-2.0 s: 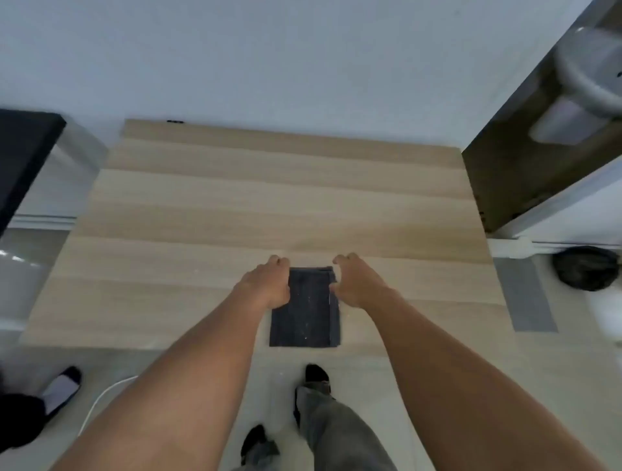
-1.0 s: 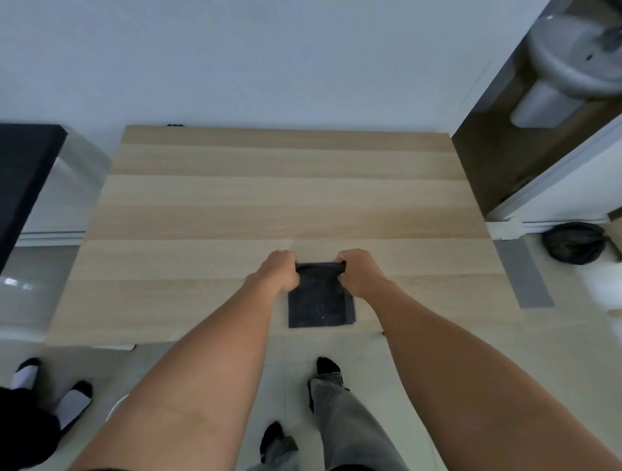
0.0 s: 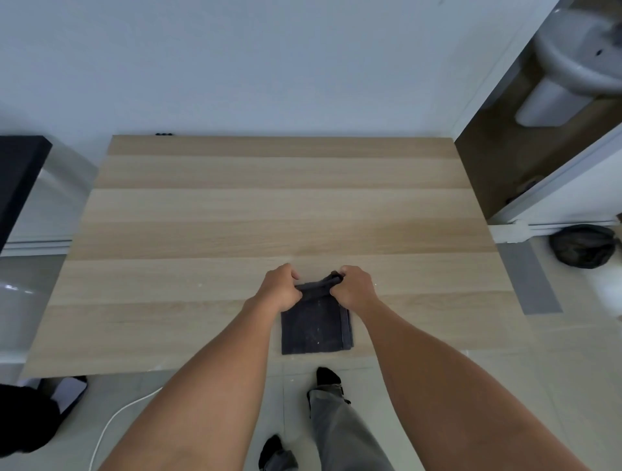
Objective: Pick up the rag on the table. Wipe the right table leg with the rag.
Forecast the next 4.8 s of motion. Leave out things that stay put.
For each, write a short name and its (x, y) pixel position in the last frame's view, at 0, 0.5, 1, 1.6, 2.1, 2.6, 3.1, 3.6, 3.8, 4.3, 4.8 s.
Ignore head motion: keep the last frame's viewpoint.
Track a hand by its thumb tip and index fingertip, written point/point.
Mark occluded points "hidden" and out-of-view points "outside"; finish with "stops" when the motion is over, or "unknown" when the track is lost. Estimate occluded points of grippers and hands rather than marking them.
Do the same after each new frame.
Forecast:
dark grey folded rag: (317, 317) (328, 318) (475, 402) (587, 444) (463, 392) (443, 388) (446, 365) (444, 349) (454, 356) (444, 342) (446, 337)
left hand: (296, 292)/(296, 278) (306, 291)/(307, 288) (436, 382)/(458, 383) (569, 431)/(585, 433) (445, 376)/(462, 374) (437, 359)/(445, 363) (442, 342)/(447, 342) (445, 327)/(451, 323) (466, 335)/(467, 332) (463, 331)/(466, 322) (460, 329)/(463, 321)
right hand: (340, 288)/(337, 285) (358, 300)/(361, 297) (508, 376)/(508, 361) (603, 442)/(597, 435) (481, 391)/(477, 388) (462, 372)/(461, 372) (469, 353)/(469, 347) (464, 333)/(465, 336) (446, 339)/(458, 336) (439, 331)/(452, 325) (438, 327)/(455, 321)

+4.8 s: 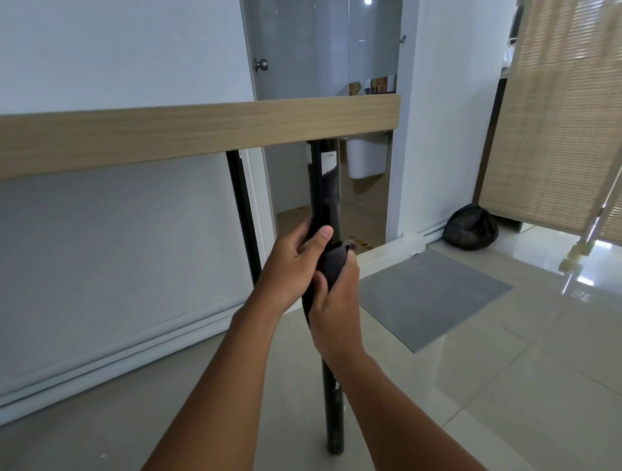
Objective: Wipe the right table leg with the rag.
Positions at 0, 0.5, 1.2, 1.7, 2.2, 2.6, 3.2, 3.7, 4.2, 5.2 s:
dark grey folded rag: (328, 270) (332, 281) (325, 312) (328, 319) (329, 321) (332, 315) (330, 335) (328, 357) (328, 368) (330, 387)
left hand: (327, 226)/(333, 223) (330, 228)/(336, 231) (345, 248)/(342, 254) (346, 272)/(341, 277) (351, 288)/(346, 292) (348, 274)/(345, 281) (346, 286)/(343, 290) (347, 291)/(347, 305) (347, 293)/(347, 306) (346, 301)/(343, 313)
right hand: (316, 273)/(334, 249) (312, 287)/(330, 264) (314, 313)/(334, 289) (312, 319)/(334, 297) (315, 318)/(335, 296) (315, 311)/(333, 291) (313, 332)/(332, 313) (313, 350)/(332, 333) (314, 361)/(333, 343) (314, 382)/(334, 359)

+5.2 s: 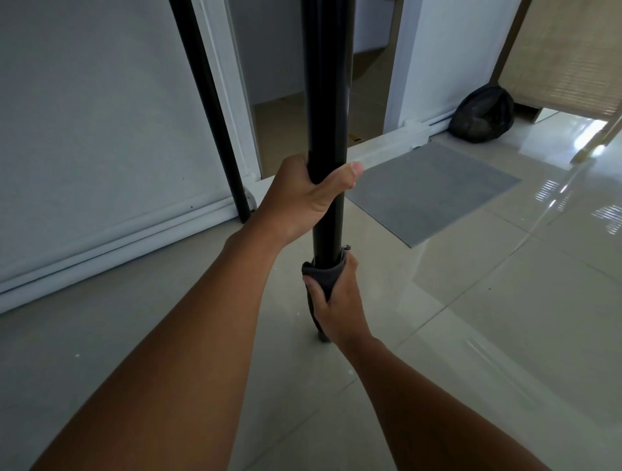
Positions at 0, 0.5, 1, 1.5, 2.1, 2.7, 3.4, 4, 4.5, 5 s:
dark grey folded rag: (324, 279) (324, 281) (325, 298) (323, 312) (325, 319) (326, 266) (325, 321) (326, 331) (282, 368) (281, 365)
left hand: (350, 163)/(344, 185) (351, 192)/(337, 208) (352, 192)/(336, 206) (351, 198)/(335, 211) (350, 201)/(340, 212) (349, 200)/(340, 207) (350, 212)/(340, 224) (351, 213)/(332, 224) (286, 282)/(305, 269) (270, 343)/(270, 340)
right hand: (304, 275)/(329, 248) (302, 276)/(331, 252) (304, 294)/(329, 270) (305, 307)/(323, 283) (308, 320)/(322, 297) (302, 261)/(326, 244) (306, 321)/(322, 296) (325, 335)/(322, 323) (294, 369)/(277, 359) (274, 344)/(276, 330)

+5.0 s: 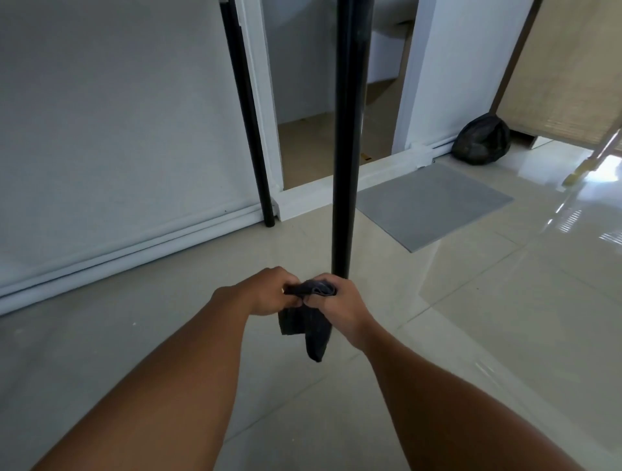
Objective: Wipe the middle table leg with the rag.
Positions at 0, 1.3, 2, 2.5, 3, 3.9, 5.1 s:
dark grey folded rag: (307, 317) outside outside hidden outside hidden outside
left hand: (300, 301)/(299, 301) outside unknown
right hand: (303, 300)/(304, 291) outside outside outside outside unknown

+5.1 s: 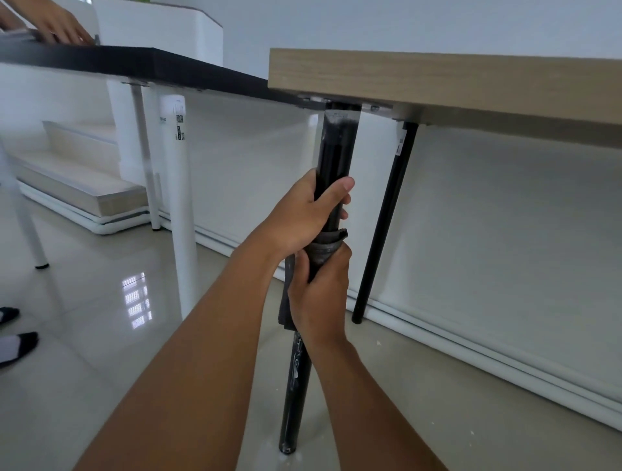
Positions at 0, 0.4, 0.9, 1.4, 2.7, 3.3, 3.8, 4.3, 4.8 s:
dark grey folded rag: (315, 258) (319, 251) (312, 260) (306, 281) (307, 307) (299, 329) (294, 325) (292, 330) (290, 339)
left hand: (349, 175)/(345, 186) (345, 183)/(346, 192) (346, 188)/(346, 192) (347, 191)/(346, 194) (341, 204)/(341, 209) (339, 214)/(337, 210) (333, 230)/(331, 220) (334, 260)/(332, 252) (338, 273)/(334, 267)
right hand: (302, 249)/(320, 239) (304, 238)/(328, 221) (300, 254)/(320, 245) (298, 273)/(316, 267) (291, 302)/(307, 297) (290, 318)/(301, 308) (290, 308)/(301, 299) (293, 301)/(305, 292) (291, 306)/(303, 300)

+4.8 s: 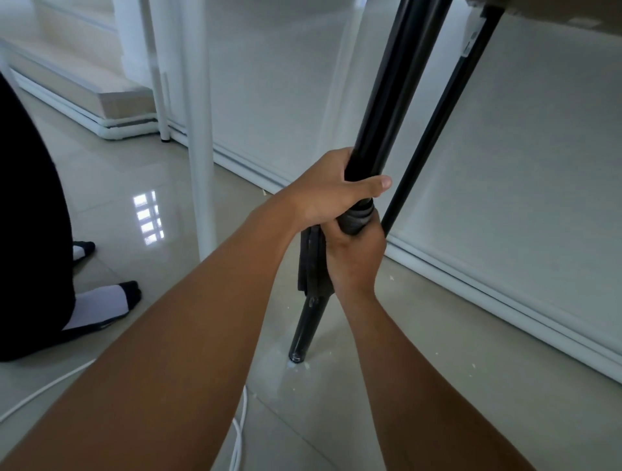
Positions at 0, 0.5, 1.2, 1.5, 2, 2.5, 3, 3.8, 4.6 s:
dark grey folded rag: (317, 252) (309, 272) (305, 287) (298, 320) (299, 315) (296, 321) (296, 336) (295, 319) (295, 319)
left hand: (388, 178)/(382, 172) (382, 193)/(376, 185) (375, 207)/(371, 197) (372, 209)/(368, 200) (364, 228)/(359, 221) (349, 262)/(347, 255) (348, 263)/(346, 258) stops
right hand: (322, 216)/(336, 212) (313, 242)/(330, 236) (308, 260)/(325, 250) (295, 299)/(311, 285) (298, 296)/(312, 284) (299, 298)/(312, 286) (293, 314)/(305, 303) (297, 299)/(311, 291) (299, 295)/(314, 287)

